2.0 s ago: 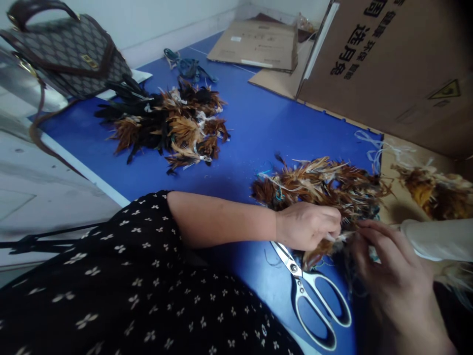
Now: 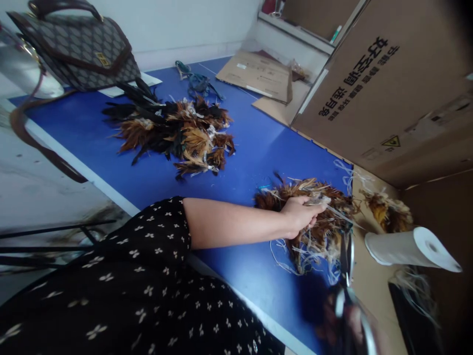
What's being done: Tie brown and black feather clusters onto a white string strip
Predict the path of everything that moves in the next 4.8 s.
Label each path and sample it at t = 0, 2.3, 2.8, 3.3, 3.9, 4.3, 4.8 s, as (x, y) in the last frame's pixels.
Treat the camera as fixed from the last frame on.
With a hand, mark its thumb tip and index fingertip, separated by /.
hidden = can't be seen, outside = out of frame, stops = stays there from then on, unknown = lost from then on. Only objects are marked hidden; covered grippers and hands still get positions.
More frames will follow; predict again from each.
silver scissors: (347, 291) (380, 295) stops
brown feather cluster with white tie: (315, 207) (209, 134) hidden hidden hidden hidden hidden
dark brown feather cluster: hidden hidden hidden hidden (286, 190) (299, 198) (274, 215)
left hand: (332, 206)/(322, 207) (239, 147)/(243, 132) (273, 210)/(284, 194) (270, 189)/(275, 189) (274, 178)/(274, 178) (274, 195)/(280, 176) (272, 210)/(278, 213)
right hand: (343, 306)/(325, 307) (356, 223)/(357, 226) unknown

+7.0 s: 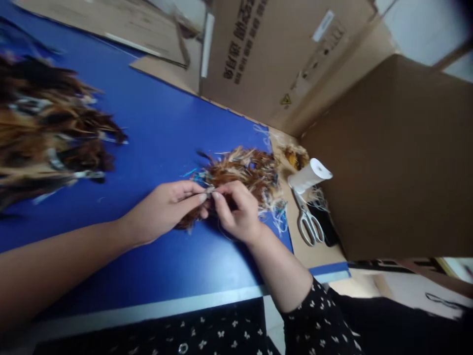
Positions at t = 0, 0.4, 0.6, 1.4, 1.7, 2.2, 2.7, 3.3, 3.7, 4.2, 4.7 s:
dark brown feather cluster: (201, 203) (202, 205) (209, 201) (197, 188) (204, 190) (145, 134) (69, 111) hidden hidden hidden hidden
left hand: (214, 195)/(207, 201) (219, 204)/(206, 211) (214, 189)/(211, 205) (204, 175)/(200, 183) (211, 192)/(213, 190) (141, 123)/(151, 126) (81, 115)/(94, 114) (181, 158)/(191, 154) (198, 170)/(202, 173) (197, 175)/(201, 168) (190, 162)/(197, 156)
right hand: (216, 196)/(216, 194) (219, 195)/(217, 199) (221, 193)/(219, 195) (227, 191)/(228, 183) (204, 204)/(208, 189) (237, 183)/(236, 177) (230, 183)/(232, 180) (222, 186)/(220, 177) (232, 181)/(232, 176) (234, 181)/(235, 170) unknown

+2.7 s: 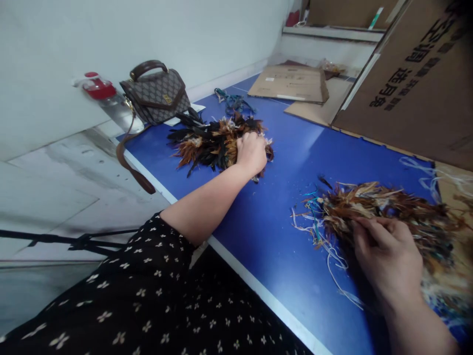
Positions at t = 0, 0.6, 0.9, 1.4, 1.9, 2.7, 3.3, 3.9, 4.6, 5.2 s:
brown feather cluster with teal thread: hidden hidden hidden hidden hidden (359, 218) (337, 213) (340, 218) stops
left hand: (261, 146)/(264, 146) (319, 184)/(327, 182) (324, 197)/(324, 201) (315, 201)/(319, 195) (323, 189)/(330, 185) (328, 195)/(329, 191) (350, 215)/(339, 215) (350, 224)/(340, 222) (350, 225)/(332, 219) (349, 231)/(331, 221)
right hand: (355, 223)/(355, 220) (344, 222)/(343, 211) (360, 222)/(363, 217) (365, 224)/(369, 210) unknown

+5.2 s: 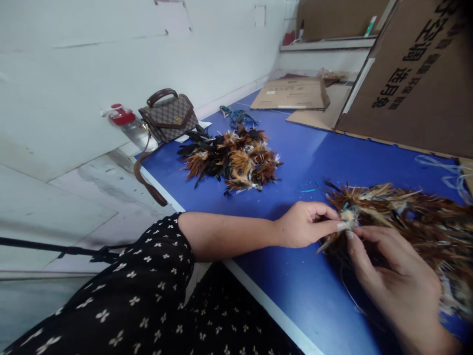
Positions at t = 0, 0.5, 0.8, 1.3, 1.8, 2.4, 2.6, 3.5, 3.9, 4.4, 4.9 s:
brown feather cluster with teal thread: (346, 223) (348, 227) (345, 225) (346, 225) (346, 225) (344, 232) (346, 234) (344, 226) (342, 235) (347, 231) (346, 228)
left hand: (358, 236)/(340, 227) (342, 238)/(342, 230) (345, 231)/(343, 226) (343, 230)/(335, 234) (356, 227)/(330, 223) (346, 237)/(343, 245) (344, 241)/(336, 248) (341, 231)/(337, 238) (355, 240)/(345, 247) (359, 247)/(351, 250) (339, 232)/(340, 243)
right hand: (348, 237)/(350, 233) (362, 241)/(366, 241) (355, 239)/(358, 237) (351, 242)/(354, 240) (344, 250)/(342, 245) (357, 237)/(356, 240) (358, 238)/(359, 245) (355, 237)/(359, 231) (350, 235)/(353, 246) (357, 232)/(355, 245) (354, 237)/(354, 249)

